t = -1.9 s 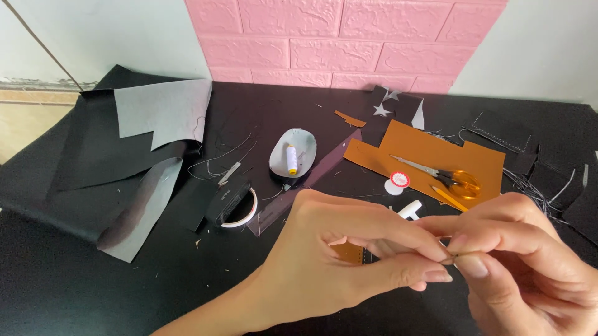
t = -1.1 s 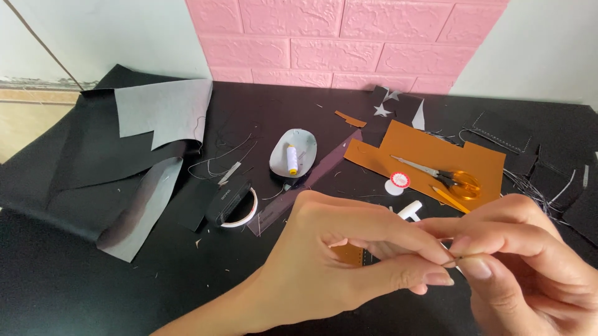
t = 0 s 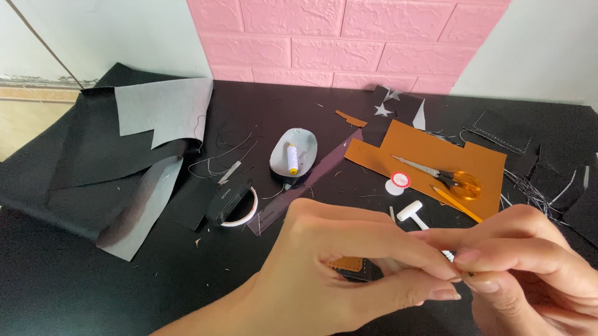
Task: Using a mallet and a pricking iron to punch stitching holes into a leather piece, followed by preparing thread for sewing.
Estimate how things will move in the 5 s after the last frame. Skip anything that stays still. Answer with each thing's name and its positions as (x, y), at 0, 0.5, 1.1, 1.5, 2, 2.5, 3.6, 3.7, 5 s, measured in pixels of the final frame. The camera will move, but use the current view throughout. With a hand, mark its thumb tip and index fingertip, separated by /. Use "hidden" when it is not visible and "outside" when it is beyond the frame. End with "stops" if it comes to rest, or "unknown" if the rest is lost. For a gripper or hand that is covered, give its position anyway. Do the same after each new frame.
sewing needle: (464, 275) (461, 281) (464, 278) (465, 279) (466, 279) (465, 277) hidden hidden (406, 214)
thin black thread: (470, 273) (467, 278) (462, 276) (462, 277) (463, 278) (462, 276) hidden hidden (405, 208)
left hand: (447, 285)/(450, 277) (450, 287)/(451, 279) (448, 286)/(450, 278) (448, 287)/(449, 277) (448, 287)/(447, 278) (449, 285)/(448, 276) (414, 226)/(431, 240) (414, 229)/(425, 239) (381, 187)/(385, 206)
right hand: (481, 271)/(460, 259) (480, 275)/(456, 264) (491, 271)/(463, 265) (486, 268)/(461, 265) (489, 272)/(463, 262) (475, 275)/(463, 266) (434, 259)/(429, 246) (432, 259)/(428, 249) (407, 235)/(390, 217)

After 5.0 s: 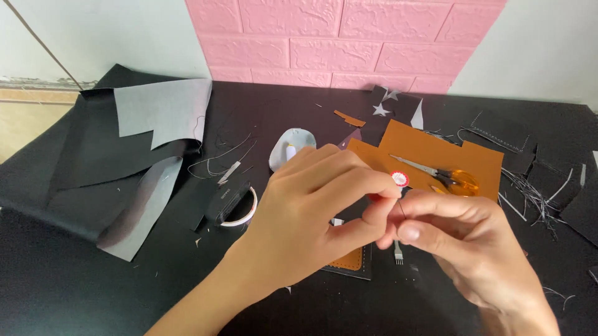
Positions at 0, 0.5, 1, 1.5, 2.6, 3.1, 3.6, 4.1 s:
sewing needle: (403, 211) (405, 217) (409, 217) (413, 217) (449, 224) (419, 218) (414, 201) (436, 231)
thin black thread: (401, 204) (404, 208) (407, 211) (410, 215) (417, 223) (411, 208) hidden hidden
left hand: (377, 184)/(381, 202) (395, 212)/(394, 203) (408, 217)/(411, 217) (383, 186)/(389, 202) (399, 198)/(394, 220) (403, 204)/(399, 208) (404, 200)/(404, 196) (420, 224)/(422, 225)
right hand: (404, 232)/(387, 214) (402, 224)/(397, 222) (413, 229)/(409, 221) (420, 217)/(418, 225) (424, 222)/(427, 235) (416, 205)/(387, 192) (419, 208)/(417, 201) (438, 226)/(448, 222)

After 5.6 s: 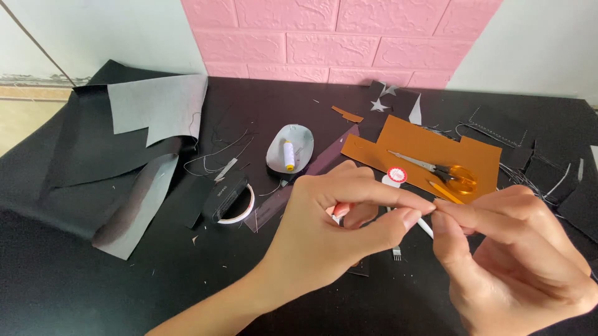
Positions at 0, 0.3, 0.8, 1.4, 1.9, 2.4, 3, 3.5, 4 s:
sewing needle: (435, 207) (429, 213) (426, 216) (432, 222) (427, 220) (420, 211) (417, 220) (414, 210) (417, 213)
thin black thread: hidden hidden (425, 216) (430, 222) (423, 215) (417, 210) (413, 218) (409, 209) (415, 213)
left hand: (410, 213)/(425, 208) (416, 216)/(421, 213) (413, 215)/(418, 216) (418, 221)/(421, 222) (409, 209)/(415, 220) (409, 220)/(411, 201) (403, 208)/(405, 218) (392, 191)/(393, 204) (406, 200)/(406, 211)
right hand: (439, 204)/(444, 207) (434, 205)/(441, 209) (431, 212)/(438, 205) (435, 228)/(431, 240) (424, 226)/(423, 229) (431, 218)/(429, 218) (420, 235)/(419, 216) (423, 221)/(418, 210) (423, 219)/(419, 217)

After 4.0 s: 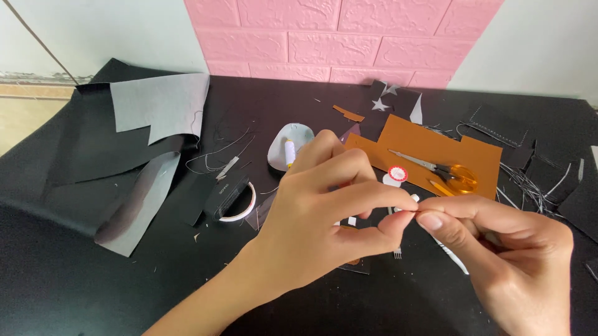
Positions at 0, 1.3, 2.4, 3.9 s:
sewing needle: (417, 211) (411, 211) (410, 211) (407, 178)
left hand: (407, 198)/(406, 208) (394, 197)/(407, 203) (401, 197)/(405, 208) (398, 180)/(406, 181)
right hand: (423, 218)/(419, 215) (425, 217)/(420, 207) (418, 221)/(411, 215) (449, 166)/(444, 151)

